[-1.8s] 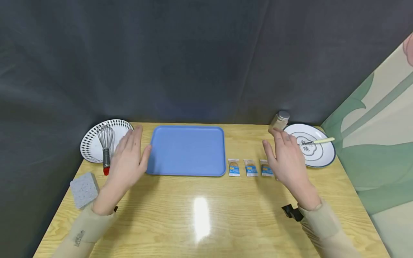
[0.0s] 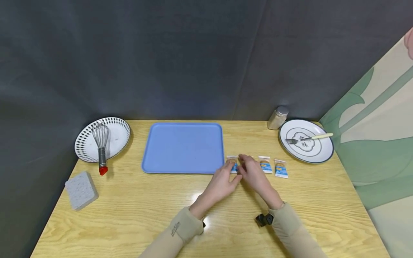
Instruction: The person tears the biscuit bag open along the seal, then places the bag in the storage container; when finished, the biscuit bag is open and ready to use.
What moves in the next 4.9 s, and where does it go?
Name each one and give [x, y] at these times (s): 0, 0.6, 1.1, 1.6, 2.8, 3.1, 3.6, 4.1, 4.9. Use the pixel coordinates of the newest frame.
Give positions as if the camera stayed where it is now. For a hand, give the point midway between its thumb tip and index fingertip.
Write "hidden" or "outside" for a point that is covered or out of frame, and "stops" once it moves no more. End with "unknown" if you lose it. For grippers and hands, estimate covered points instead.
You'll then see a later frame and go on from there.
small blue and white biscuit packet: [232, 165] [234, 166] [234, 163] [222, 171] [214, 172] [212, 171] [209, 172] [210, 169] [211, 167]
left hand: [243, 168] [242, 166] [231, 160] [228, 161] [226, 161] [224, 161] [223, 162] [221, 159] [221, 157]
right hand: [244, 161] [242, 159] [241, 159] [229, 169] [226, 163] [224, 163] [221, 164] stops

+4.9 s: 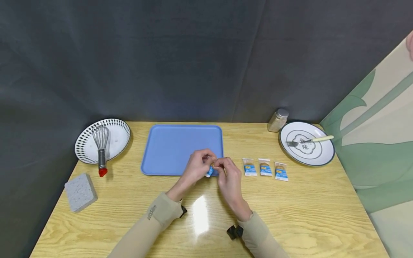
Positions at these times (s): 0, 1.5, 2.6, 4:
small blue and white biscuit packet: [210, 169] [210, 169] [208, 169] [203, 164]
left hand: [220, 159] [219, 160] [217, 161] [209, 153]
right hand: [219, 166] [217, 172] [212, 178] [217, 165]

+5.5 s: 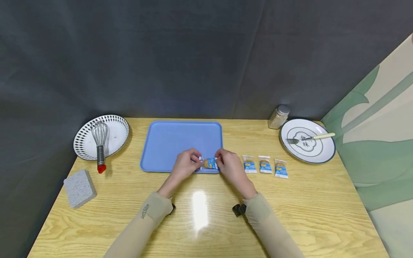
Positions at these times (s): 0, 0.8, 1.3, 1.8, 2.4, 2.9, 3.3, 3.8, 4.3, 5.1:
small blue and white biscuit packet: [249, 164] [249, 164] [249, 164] [249, 164] [248, 165] [246, 162] [239, 160] [232, 163] [228, 165] [225, 167]
left hand: [207, 160] [205, 159] [206, 153] [227, 155] [251, 165] [249, 163] [240, 156] [237, 153] [238, 155] [237, 158]
right hand: [221, 159] [222, 160] [240, 154] [255, 153] [258, 161] [256, 157] [251, 156] [242, 161] [238, 164] [239, 160]

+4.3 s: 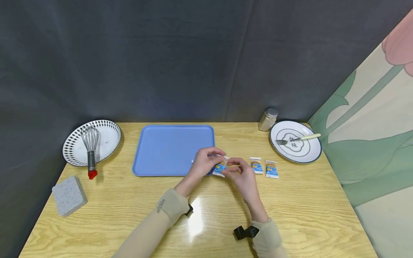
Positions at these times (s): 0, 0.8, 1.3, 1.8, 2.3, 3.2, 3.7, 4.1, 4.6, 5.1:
small blue and white biscuit packet: [220, 166] [218, 169] [216, 167] [214, 167] [214, 166] [213, 164] [214, 165] [211, 162] stops
left hand: [230, 156] [229, 159] [229, 158] [228, 158] [227, 159] [226, 156] [225, 155] [220, 151] stops
right hand: [230, 165] [231, 162] [229, 161] [228, 160] [227, 160] [225, 157] [225, 157] [220, 159] [218, 162] [215, 166]

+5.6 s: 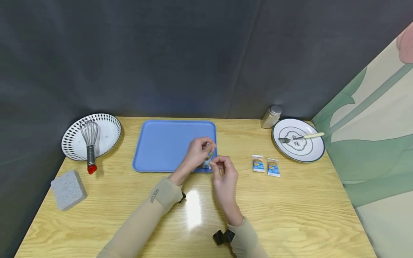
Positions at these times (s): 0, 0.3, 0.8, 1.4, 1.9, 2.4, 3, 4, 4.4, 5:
small blue and white biscuit packet: [208, 158] [209, 159] [203, 152] [204, 146] [202, 148] stops
left hand: [220, 145] [221, 149] [207, 142] [201, 143] [199, 147] [198, 148] [197, 143] [245, 153] [257, 160] [261, 161]
right hand: [215, 162] [223, 152] [217, 152] [217, 142] [215, 144] [214, 145] [218, 145] [269, 154] [269, 158] [268, 159]

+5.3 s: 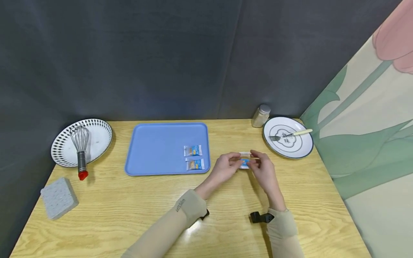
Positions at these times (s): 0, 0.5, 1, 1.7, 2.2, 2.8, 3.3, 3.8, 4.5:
small blue and white biscuit packet: [245, 161] [237, 159] [225, 164] [221, 166] [219, 168] [212, 161] [212, 160] [213, 159] [212, 155]
left hand: [247, 157] [239, 154] [235, 153] [233, 157] [232, 157] [225, 153] [226, 152] [225, 150] [221, 145]
right hand: [254, 157] [246, 157] [235, 162] [233, 163] [232, 161] [225, 155] [225, 154] [225, 151] [222, 149]

